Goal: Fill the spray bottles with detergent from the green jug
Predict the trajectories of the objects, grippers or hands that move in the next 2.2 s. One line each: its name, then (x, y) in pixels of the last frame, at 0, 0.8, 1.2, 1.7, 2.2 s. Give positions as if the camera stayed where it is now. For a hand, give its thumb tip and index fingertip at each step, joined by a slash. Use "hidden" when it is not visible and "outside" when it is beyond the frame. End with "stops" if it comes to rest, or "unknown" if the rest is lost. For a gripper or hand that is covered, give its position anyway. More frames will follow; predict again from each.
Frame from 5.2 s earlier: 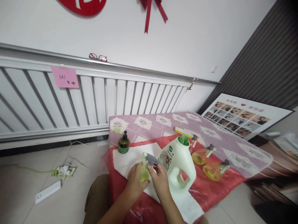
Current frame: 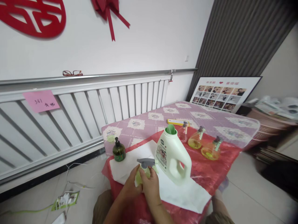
yellow-green ribbed spray bottle: (141, 177) (143, 178) (144, 177) (147, 172) (150, 171)
left hand: (144, 182)/(140, 165) (143, 169)/(142, 166) (144, 170)/(143, 163) (152, 180)/(146, 161) (155, 179)/(150, 161)
right hand: (141, 167)/(142, 166) (163, 164)/(162, 163) (143, 166)/(142, 161) (152, 169)/(147, 165) (156, 168)/(150, 167)

